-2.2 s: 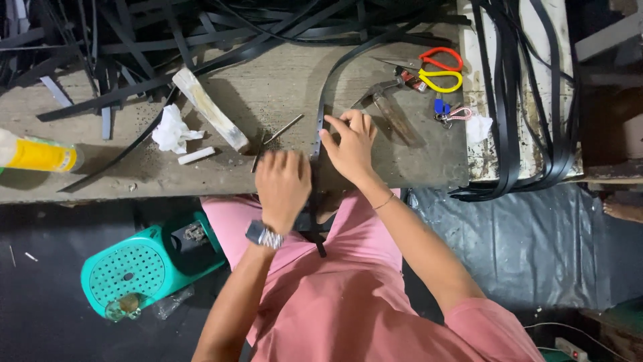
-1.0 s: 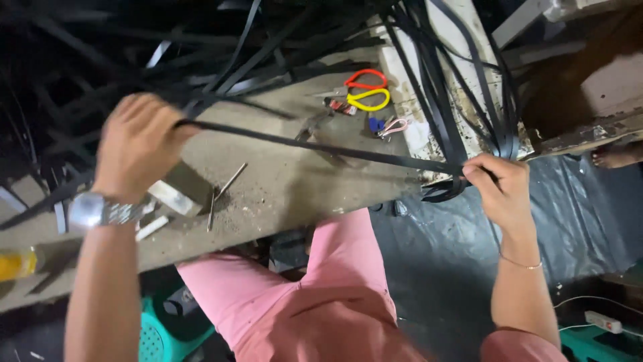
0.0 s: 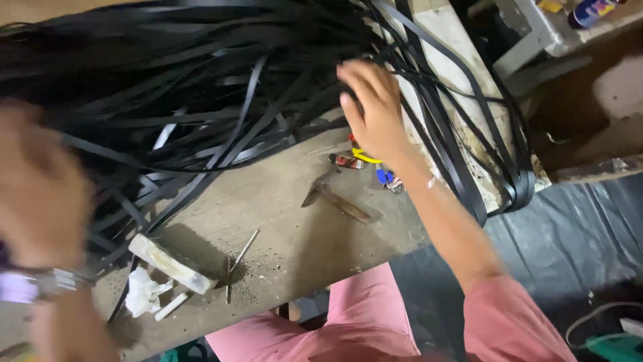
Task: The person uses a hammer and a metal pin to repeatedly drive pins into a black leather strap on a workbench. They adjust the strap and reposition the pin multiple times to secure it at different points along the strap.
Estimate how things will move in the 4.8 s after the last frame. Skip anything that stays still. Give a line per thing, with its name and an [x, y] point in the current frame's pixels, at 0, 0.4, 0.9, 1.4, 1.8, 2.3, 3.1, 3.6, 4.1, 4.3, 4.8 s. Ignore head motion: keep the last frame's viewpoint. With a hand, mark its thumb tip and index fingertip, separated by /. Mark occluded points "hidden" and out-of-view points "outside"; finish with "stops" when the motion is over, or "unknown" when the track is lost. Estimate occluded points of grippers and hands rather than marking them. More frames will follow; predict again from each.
black leather strap: hidden hidden hidden hidden hidden hidden hidden [456, 194] [411, 220] [380, 202] [246, 217]
bunch of black leather straps: [462, 126] [462, 126] [462, 126] [475, 151] [458, 151] [454, 150] [453, 151] [457, 146] stops
left hand: [45, 134]/[36, 110] [394, 224]/[404, 219] [440, 225]/[448, 225] [439, 226]/[450, 228] [439, 226]/[451, 230] [438, 227]/[450, 230] [436, 227]/[447, 229] [459, 249]/[454, 243] [399, 284]/[402, 285] [369, 298]/[373, 293] [303, 305]/[310, 311]
right hand: [344, 93]/[337, 74] [452, 189]/[453, 183] [457, 202]/[465, 200] [462, 209]/[472, 194] [483, 197]/[506, 185] [472, 203]/[493, 195] [484, 211]/[492, 197] [472, 223]/[470, 235] [419, 202]/[399, 200] [395, 105]/[381, 93] [222, 119]/[218, 91]

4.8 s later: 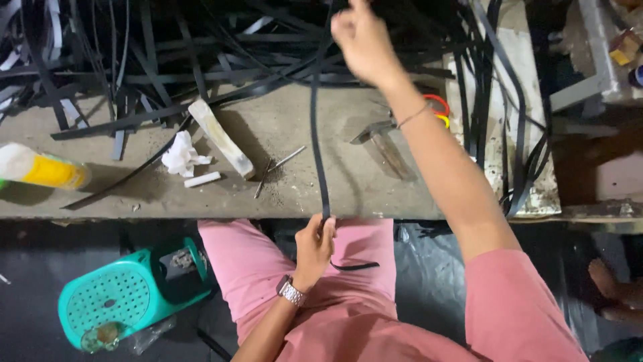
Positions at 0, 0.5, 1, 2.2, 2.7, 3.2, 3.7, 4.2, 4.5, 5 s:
black leather strap: [314, 121] [309, 144] [311, 147] [318, 149] [334, 144] [334, 148] [318, 139] stops
metal pin: [287, 158] [287, 158] [287, 158] [287, 158] [287, 158] [287, 158] [287, 158] [287, 158] [292, 150] [296, 147]
left hand: [331, 219]/[335, 228] [324, 214]/[331, 225] [337, 237]/[342, 243] [308, 210]/[319, 215] [329, 225]/[338, 234] [320, 215]/[331, 220] [321, 217]/[329, 229] [294, 184]/[296, 190] [287, 160]/[282, 151] [287, 156]/[290, 151]
right hand: [331, 25]/outside [324, 197]/[319, 180] [320, 187]/[315, 170] [328, 230]/[334, 231] [333, 159]/[336, 142] [330, 177]/[332, 150] [319, 187]/[313, 160] [314, 206]/[314, 159] stops

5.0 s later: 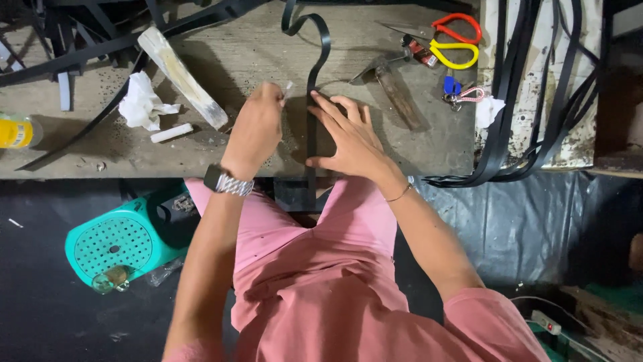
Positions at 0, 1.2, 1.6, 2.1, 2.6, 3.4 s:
black leather strap: [312, 80] [302, 88] [302, 88] [302, 88] [302, 87] [300, 92]
metal pin: [285, 96] [290, 121] [291, 120] [295, 120] [296, 121] [305, 130]
left hand: [274, 108]/[277, 101] [293, 126]/[289, 107] [287, 118]/[291, 106] [292, 121]/[299, 109] [292, 122]/[299, 108] [300, 136]/[310, 138]
right hand: [305, 163]/[307, 107] [302, 162]/[311, 122] [301, 162]/[306, 116] [302, 161]/[306, 118] [300, 160]/[310, 121] [377, 98]/[403, 71]

